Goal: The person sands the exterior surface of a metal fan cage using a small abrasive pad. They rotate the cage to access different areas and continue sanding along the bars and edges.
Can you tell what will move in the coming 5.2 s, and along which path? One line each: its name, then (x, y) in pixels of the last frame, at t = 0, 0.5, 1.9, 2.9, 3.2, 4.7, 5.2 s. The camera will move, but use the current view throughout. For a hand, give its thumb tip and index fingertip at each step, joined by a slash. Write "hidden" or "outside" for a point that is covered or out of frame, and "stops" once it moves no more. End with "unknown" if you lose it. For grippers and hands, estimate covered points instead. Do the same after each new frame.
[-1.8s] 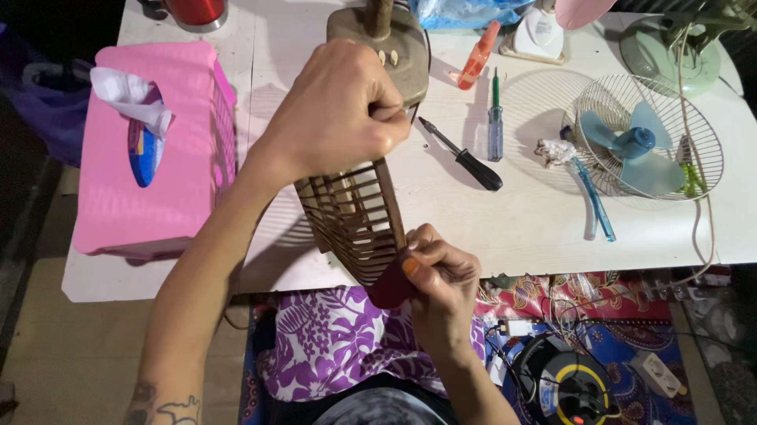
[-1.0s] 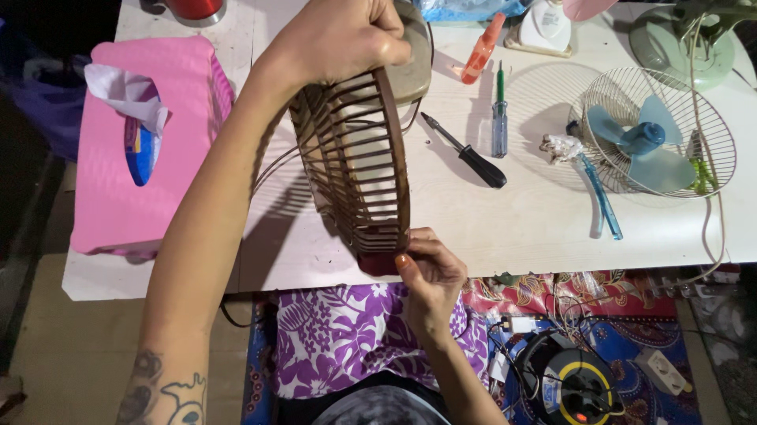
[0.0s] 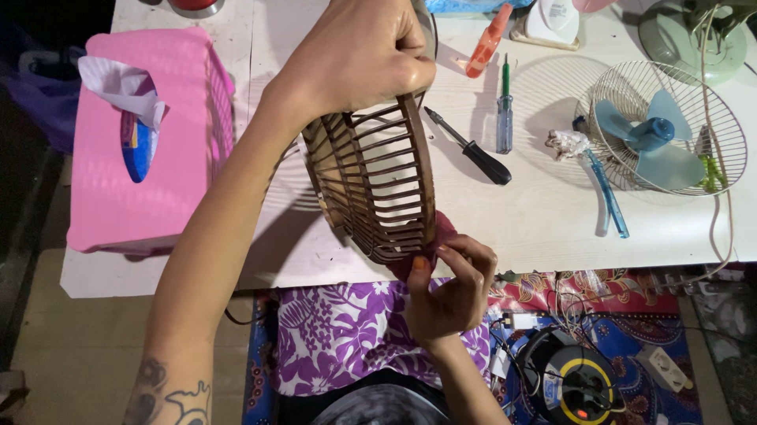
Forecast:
dark red abrasive pad: (423, 248) (400, 278) (404, 284) (417, 277) (421, 270) (425, 258) (428, 259)
left hand: (412, 74)/(369, 75) (402, 90)/(353, 91) (401, 110)/(357, 108) (408, 105)/(360, 115) (404, 104)/(359, 119) (399, 108)/(353, 107) (400, 106)/(355, 109)
right hand: (425, 257)/(443, 248) (427, 259)/(445, 250) (430, 269)/(439, 261) (431, 258)/(439, 248) (429, 256)/(433, 246) (430, 254)/(419, 244) (438, 256)/(420, 242)

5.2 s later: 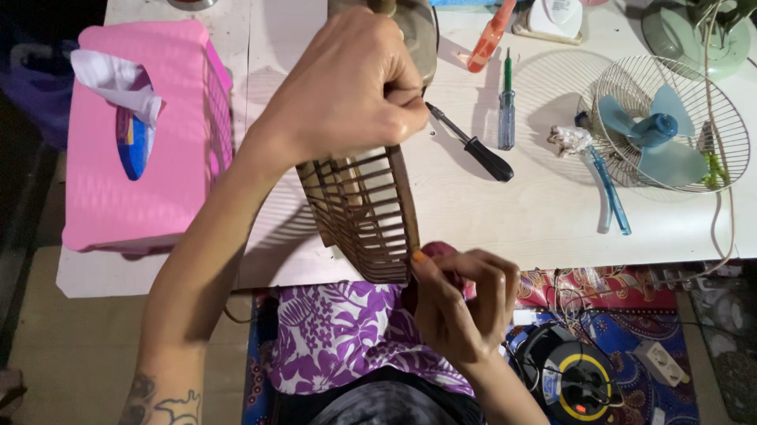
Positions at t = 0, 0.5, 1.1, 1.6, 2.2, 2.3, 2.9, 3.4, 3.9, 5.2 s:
brown metal fan cage: (357, 179) (366, 188) (382, 179) (379, 207) (358, 214) (358, 213) (343, 212) (339, 205) (355, 193) (364, 226)
dark red abrasive pad: (428, 267) (435, 274) (471, 278) (442, 271) (458, 247) (460, 240) (493, 252) (468, 304) (438, 323) (419, 332)
left hand: (399, 109)/(352, 113) (411, 129)/(366, 129) (502, 129)/(403, 187) (304, 31)/(372, 53) (321, 310)/(312, 241) (304, 332)/(293, 266) (356, 128)/(314, 161) (418, 110)/(332, 118) (433, 83)/(351, 78) (438, 164)/(367, 167)
right hand: (438, 263)/(420, 251) (432, 265)/(425, 258) (490, 293)/(496, 288) (442, 276)/(447, 269) (409, 228)/(412, 223) (415, 223)/(419, 219) (540, 234)/(544, 229) (529, 309)/(524, 295) (476, 331)/(469, 318) (442, 319)/(450, 317)

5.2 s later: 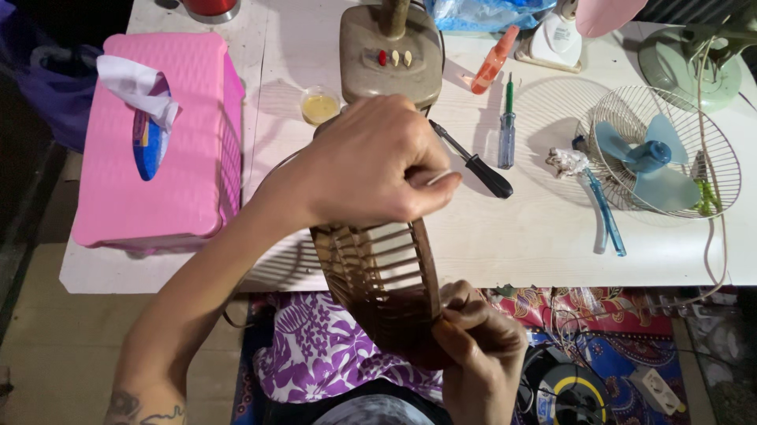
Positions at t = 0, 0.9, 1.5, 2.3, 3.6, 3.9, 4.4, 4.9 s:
brown metal fan cage: (373, 236) (365, 242) (366, 245) (366, 243) (356, 232) (358, 225) (361, 226) (373, 243)
dark red abrasive pad: (420, 342) (406, 347) (406, 345) (410, 339) (402, 342) (394, 333) (398, 332) (414, 345)
left hand: (444, 181)/(378, 181) (430, 179)/(367, 184) (432, 193)/(374, 195) (430, 200)/(377, 212) (425, 164)/(365, 172) (425, 145)/(361, 133) (421, 153)/(361, 155) (440, 222)/(391, 227)
right hand: (442, 331)/(450, 329) (428, 338)/(437, 344) (427, 335)/(434, 337) (428, 319)/(430, 319) (413, 327)/(412, 327) (411, 322)/(408, 313) (423, 320)/(425, 314) (434, 296)/(437, 300)

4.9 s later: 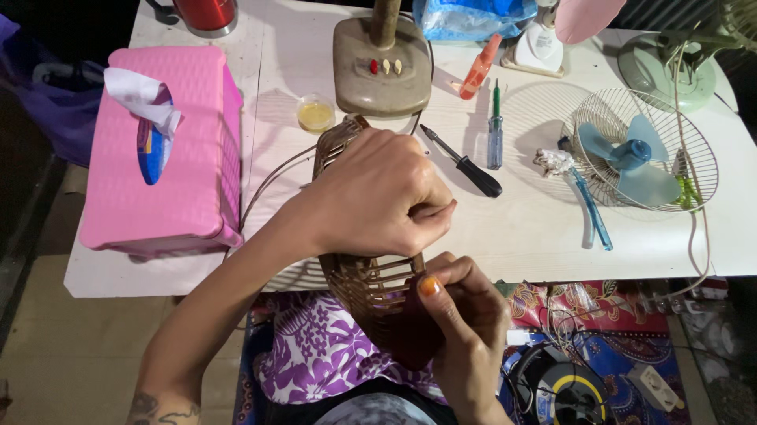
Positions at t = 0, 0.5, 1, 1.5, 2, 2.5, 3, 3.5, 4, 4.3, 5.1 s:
brown metal fan cage: (369, 236) (373, 234) (361, 213) (358, 207) (357, 204) (354, 204) (357, 207) (353, 202) (346, 196) (346, 193) (375, 229)
dark red abrasive pad: (410, 334) (407, 335) (394, 319) (386, 314) (384, 311) (386, 310) (382, 315) (384, 311) (377, 309) (375, 300) (405, 332)
left hand: (432, 214)/(386, 220) (434, 207)/(394, 219) (427, 132)/(368, 124) (424, 114)/(363, 97) (424, 108)/(361, 91) (416, 102)/(354, 92) (426, 115)/(365, 98) (409, 102)/(353, 96) (405, 93)/(345, 86) (400, 91)/(343, 85) (437, 201)/(395, 216)
right hand: (429, 287)/(431, 291) (432, 301)/(435, 306) (418, 296)/(417, 290) (411, 310)/(412, 299) (404, 312)/(406, 303) (405, 309)/(409, 316) (405, 315)/(409, 319) (408, 304)/(412, 310) (393, 307)/(399, 311) (399, 300)/(402, 307) (424, 329)/(436, 333)

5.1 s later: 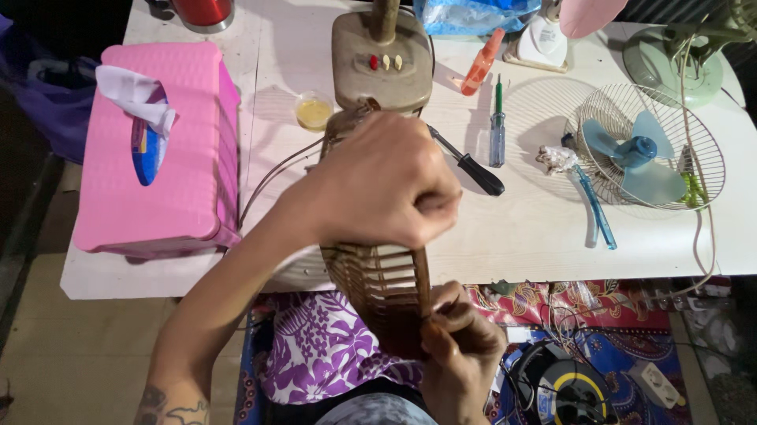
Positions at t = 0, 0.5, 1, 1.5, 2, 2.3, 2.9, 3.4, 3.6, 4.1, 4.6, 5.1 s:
brown metal fan cage: (373, 230) (366, 213) (364, 215) (365, 214) (361, 220) (359, 215) (357, 219) stops
left hand: (436, 201)/(393, 216) (433, 225)/(399, 238) (440, 234)/(415, 237) (429, 229)/(396, 241) (432, 239)/(403, 249) (432, 229)/(405, 234) (428, 232)/(402, 240) (424, 241)/(397, 254) (428, 252)/(402, 253) stops
right hand: (424, 330)/(436, 334) (427, 317)/(433, 323) (428, 312)/(430, 314) (429, 304)/(432, 312) (424, 301)/(429, 303) (417, 314)/(424, 316) (421, 316)/(426, 320) (420, 313)/(427, 322) (425, 302)/(427, 308) stops

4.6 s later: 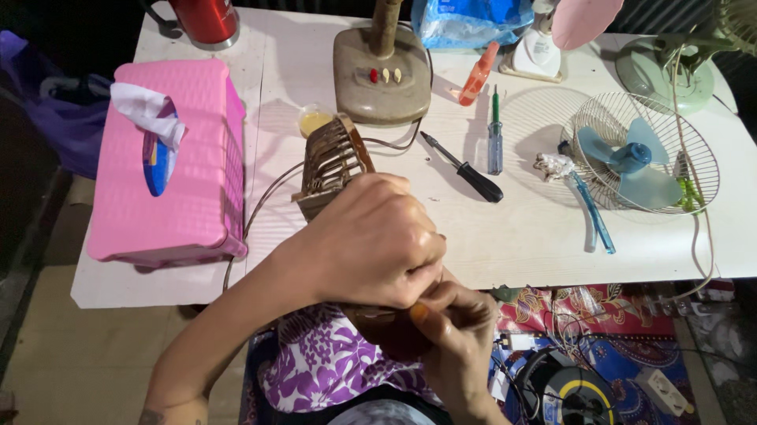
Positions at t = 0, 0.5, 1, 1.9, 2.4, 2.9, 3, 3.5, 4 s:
brown metal fan cage: (355, 227) (354, 223) (355, 222) (356, 213) (352, 204) (359, 205) (359, 208) (363, 208) (366, 211)
dark red abrasive pad: (402, 338) (404, 330) (404, 330) (409, 306) (394, 306) (403, 290) (408, 292) (409, 307) (404, 319)
left hand: (429, 264)/(400, 266) (425, 262)/(401, 260) (428, 252)/(400, 256) (410, 183)/(377, 192) (398, 136)/(350, 134) (411, 150)/(368, 151) (420, 167)/(382, 170) (422, 183)/(393, 194) (425, 199)/(397, 209)
right hand: (422, 311)/(423, 319) (421, 307)/(422, 315) (422, 310)/(425, 314) (423, 283)/(422, 286) (415, 289)/(416, 291) (420, 266)/(420, 271) (423, 256)/(425, 260) (430, 294)/(429, 294) (426, 304)/(427, 306)

